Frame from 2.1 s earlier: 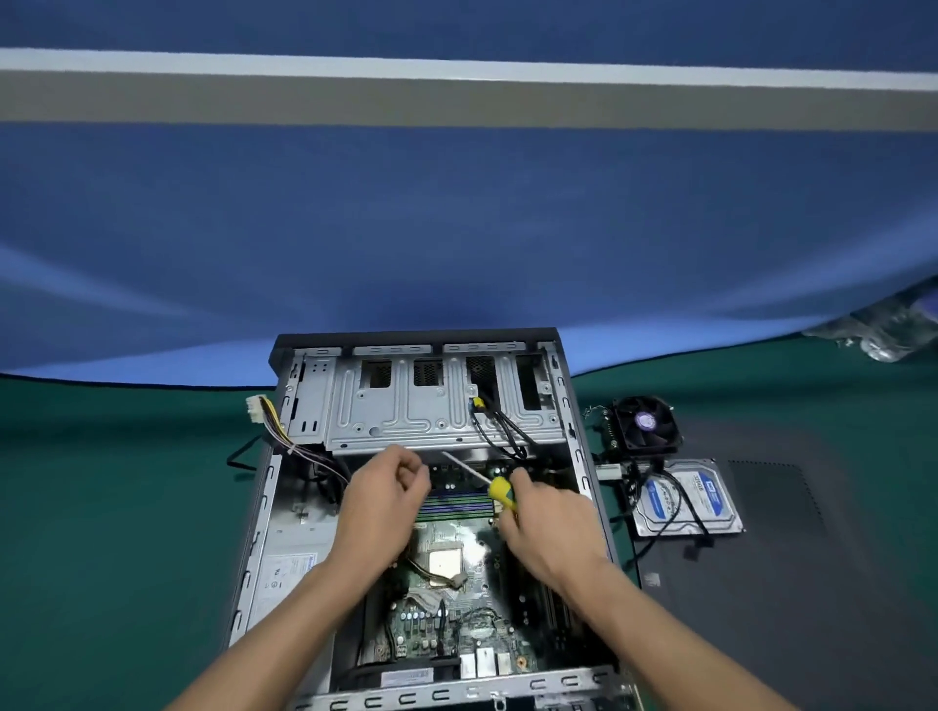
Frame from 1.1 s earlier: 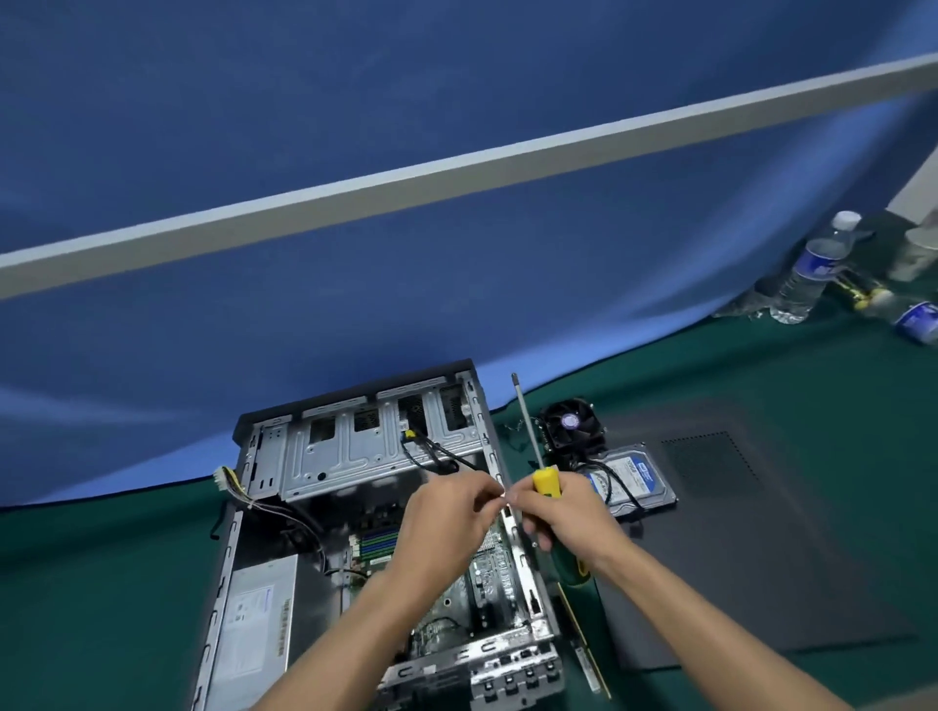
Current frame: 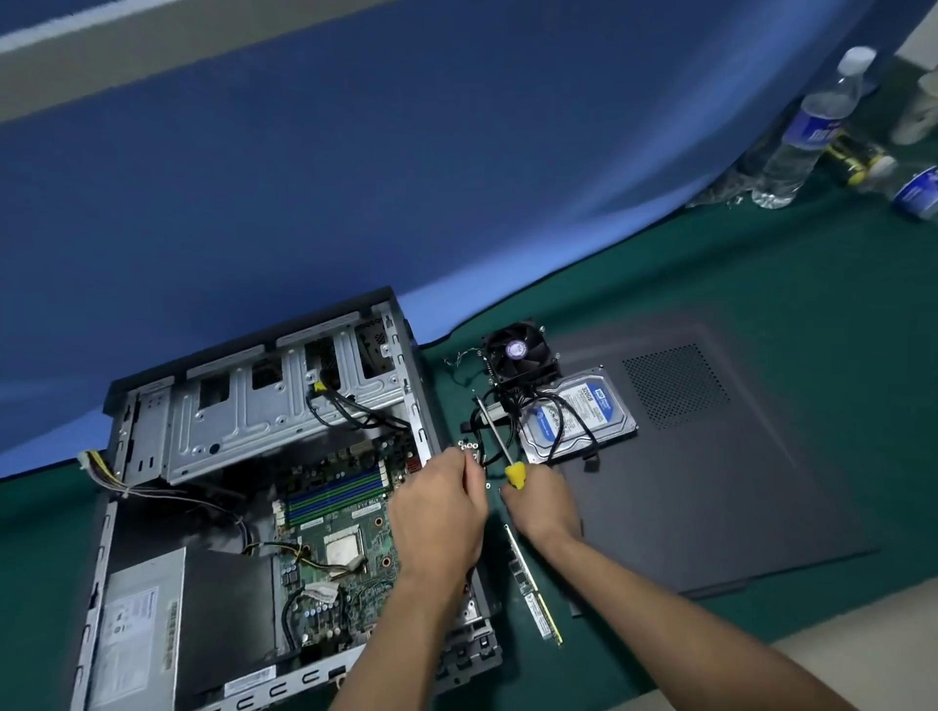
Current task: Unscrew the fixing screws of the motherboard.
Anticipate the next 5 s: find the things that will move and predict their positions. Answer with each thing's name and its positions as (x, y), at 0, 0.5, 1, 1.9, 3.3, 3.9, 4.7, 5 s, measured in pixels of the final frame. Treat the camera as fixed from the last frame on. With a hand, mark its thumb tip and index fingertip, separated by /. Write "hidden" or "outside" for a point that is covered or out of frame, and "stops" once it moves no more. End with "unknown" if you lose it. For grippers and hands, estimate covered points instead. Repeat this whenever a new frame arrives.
yellow and green screwdriver: (516, 475) (498, 469) (519, 476) (302, 477) (220, 629) (198, 643) (174, 662) (192, 653)
left hand: (477, 473)/(476, 483) (472, 471)/(471, 494) (490, 475)/(484, 439) (244, 498)/(246, 476) (218, 515)/(223, 537) (202, 509)/(209, 519) (162, 498)/(187, 512) (162, 501)/(189, 510)
right hand: (503, 482)/(507, 493) (499, 474)/(500, 487) (498, 485)/(519, 495) (312, 437)/(333, 439) (201, 594)/(229, 587) (174, 617)/(207, 593) (159, 650)/(180, 612) (166, 617)/(208, 582)

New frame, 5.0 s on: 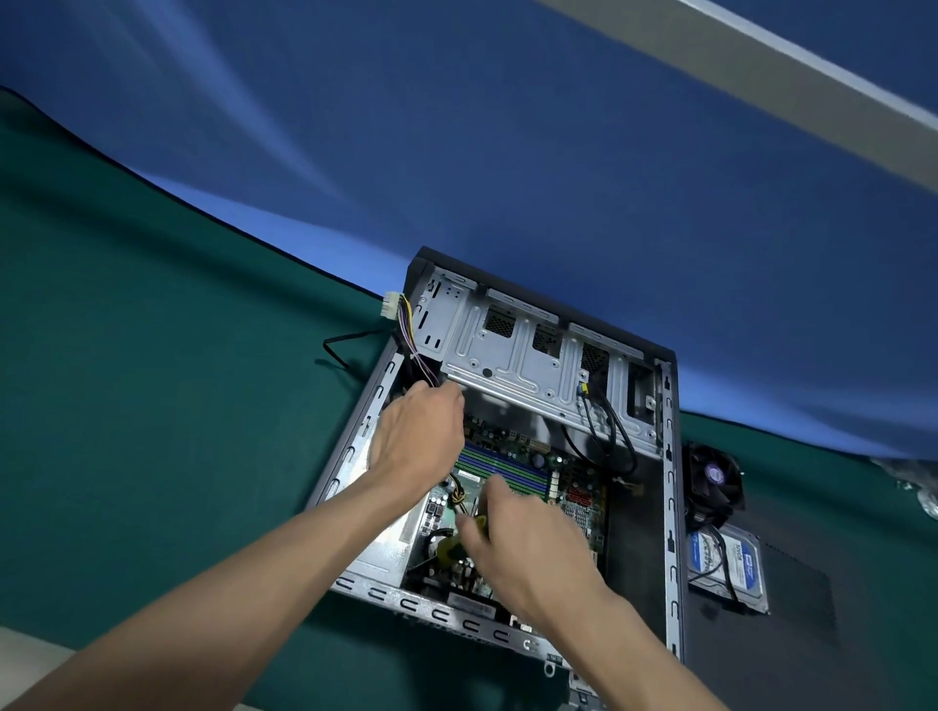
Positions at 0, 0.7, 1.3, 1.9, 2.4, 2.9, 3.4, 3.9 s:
right hand: (452, 505)/(479, 497) (452, 516)/(469, 493) (457, 498)/(462, 483) (454, 523)/(450, 479) (448, 492)/(476, 485) (456, 511)/(467, 482) (456, 510)/(459, 480) (463, 531)/(453, 490)

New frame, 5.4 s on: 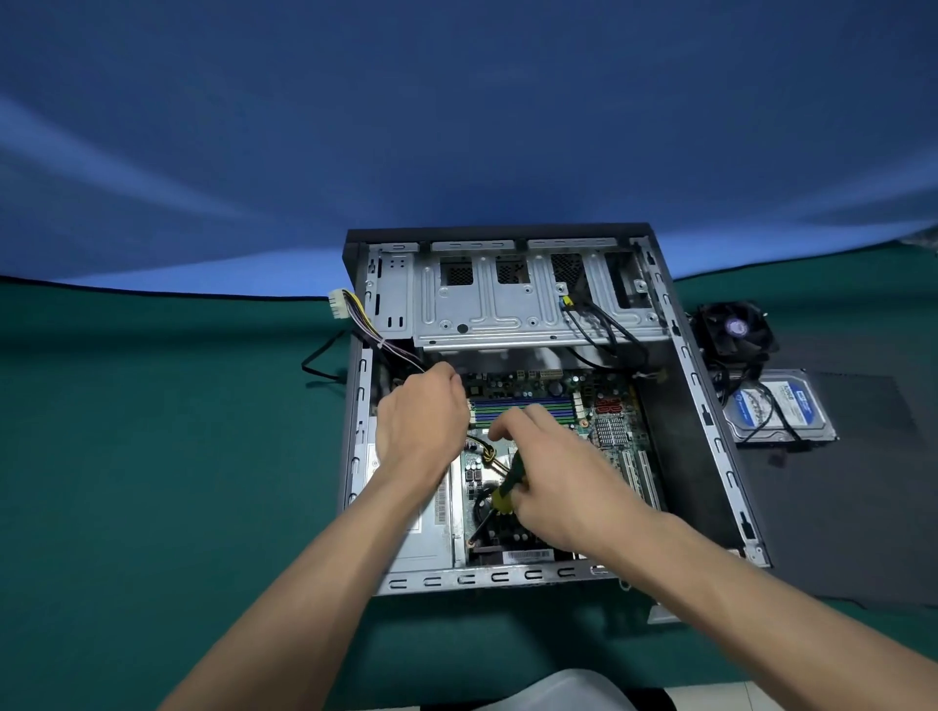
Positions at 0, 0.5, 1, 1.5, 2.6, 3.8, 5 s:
yellow and green screwdriver: (503, 498) (506, 501) (517, 495) (562, 476) (621, 444) (618, 454) (718, 444)
left hand: (445, 369)/(450, 393) (445, 369)/(450, 394) (470, 367)/(459, 400) (461, 373)/(459, 389) (470, 495)/(466, 491) (472, 495)/(471, 492) (664, 454)/(694, 478)
right hand: (501, 470)/(486, 424) (500, 453)/(504, 429) (517, 467)/(528, 443) (573, 442)/(587, 432) (634, 413)/(647, 403) (623, 428)/(635, 409) (673, 439)/(693, 458)

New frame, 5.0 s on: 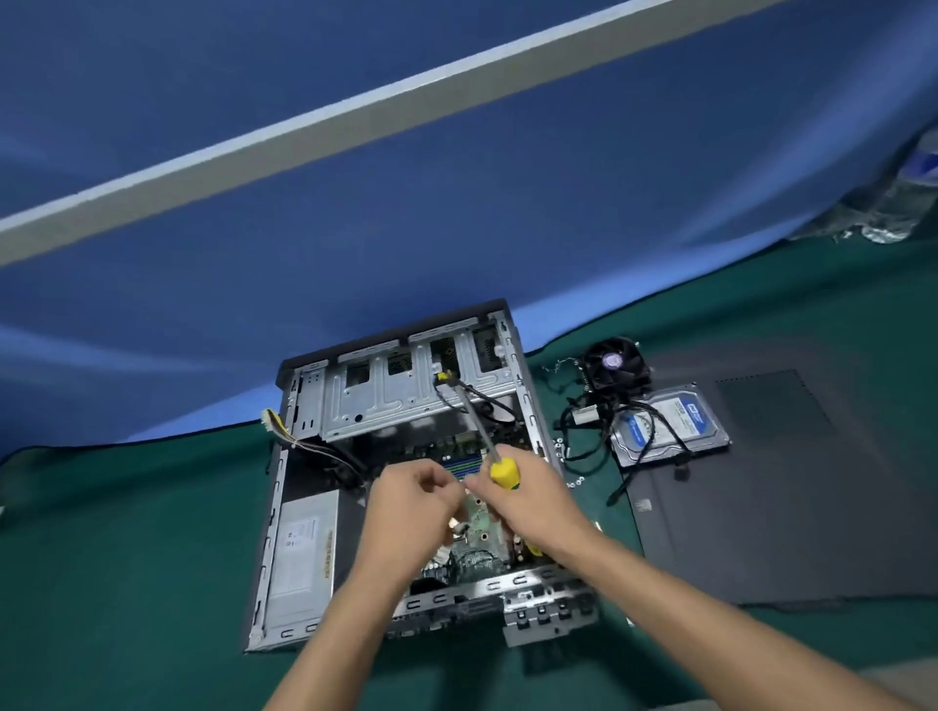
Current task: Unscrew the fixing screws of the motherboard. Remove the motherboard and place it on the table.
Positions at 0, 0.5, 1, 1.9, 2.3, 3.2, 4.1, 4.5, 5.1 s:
yellow and green screwdriver: (504, 474) (640, 467) (643, 474) (583, 480) (579, 475) (601, 492) (596, 474) (597, 504) (597, 504)
green motherboard: (472, 535) (472, 535) (472, 535) (472, 535) (472, 535) (472, 535) (472, 535) (472, 535) (473, 516)
left hand: (452, 491)/(466, 505) (581, 468)/(580, 488) (592, 465)/(595, 477) (562, 450)/(561, 457) (562, 448)/(562, 456) (560, 447)/(557, 457) (558, 445)/(557, 454) (523, 432)/(530, 465) (418, 514)/(415, 495)
right hand: (467, 477)/(482, 489) (585, 465)/(588, 486) (597, 477)/(597, 483) (569, 487)/(582, 503) (563, 480)/(582, 498) (583, 487)/(609, 518) (583, 461)/(606, 480) (535, 423)/(547, 439) (492, 505)/(497, 517)

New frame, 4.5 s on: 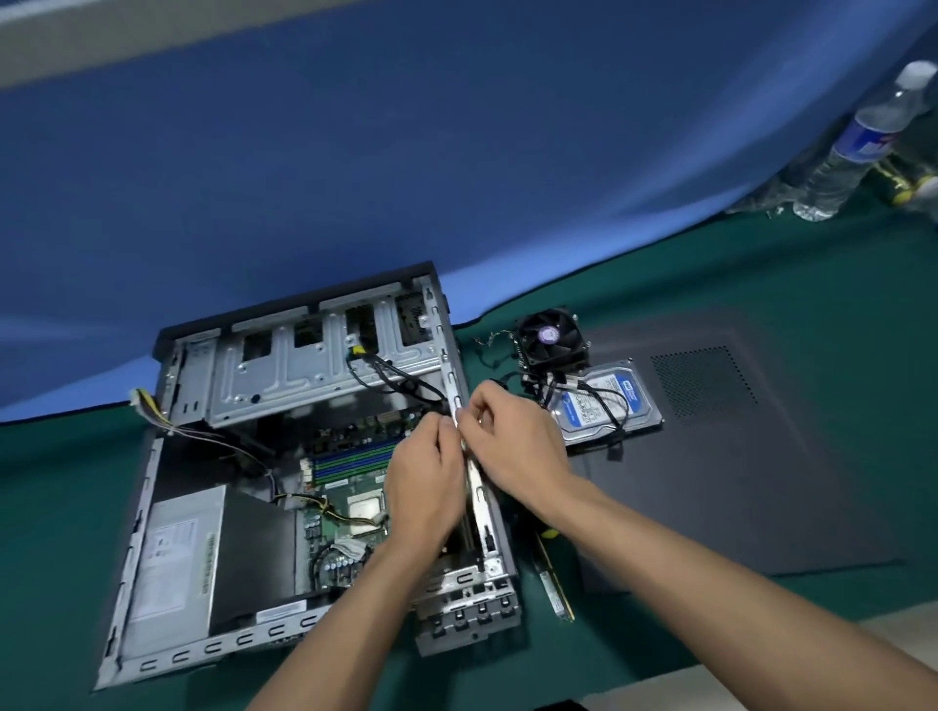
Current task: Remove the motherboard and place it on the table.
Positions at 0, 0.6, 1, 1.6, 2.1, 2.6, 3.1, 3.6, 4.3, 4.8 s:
green motherboard: (374, 503) (381, 504) (382, 508) (385, 507) (387, 507) (382, 500) (382, 495) (376, 488) (375, 484) (362, 468)
left hand: (445, 417)/(451, 455) (329, 507)/(328, 485) (341, 513)/(331, 508) (321, 499)/(316, 493) (341, 481)/(320, 488) (324, 486)/(316, 480) (330, 473)/(325, 471) (338, 493)/(324, 475) (348, 563)/(343, 562) (332, 536)/(323, 539)
right hand: (458, 407)/(471, 425) (414, 495)/(417, 509) (423, 496)/(430, 501) (438, 485)/(436, 481) (429, 480)/(423, 488) (420, 459)/(420, 476) (421, 484)/(419, 487) (407, 476)/(410, 482) (371, 578)/(395, 546) (347, 546)/(366, 518)

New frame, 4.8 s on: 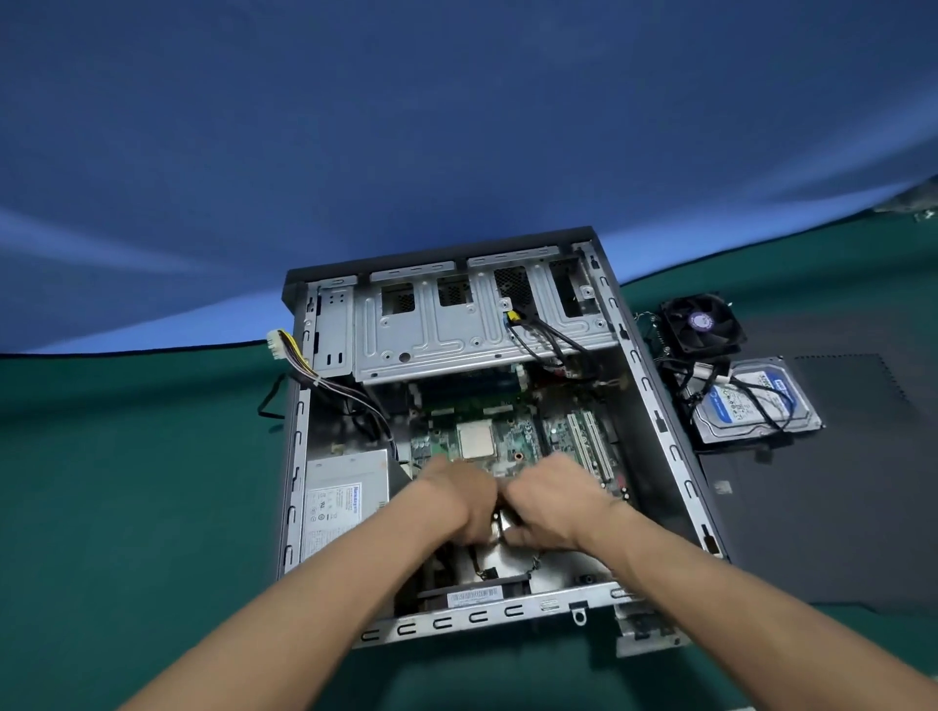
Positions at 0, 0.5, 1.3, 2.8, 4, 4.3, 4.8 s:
green motherboard: (511, 444) (511, 417) (506, 416) (482, 416) (437, 403) (477, 430) (517, 343)
yellow and black power cable with white plug: (443, 492) (443, 492) (426, 490) hidden hidden hidden (453, 475)
left hand: (476, 513)/(472, 516) (481, 445)/(426, 460) (415, 473)/(433, 465) (387, 421)/(394, 437) (333, 402)/(353, 396) (337, 405)/(354, 395) (369, 330)/(404, 370)
right hand: (496, 525)/(513, 498) (491, 472)/(504, 444) (490, 446)/(498, 417) (478, 437)/(492, 435) (462, 412)/(457, 388) (461, 379)/(457, 374) (526, 300)/(510, 284)

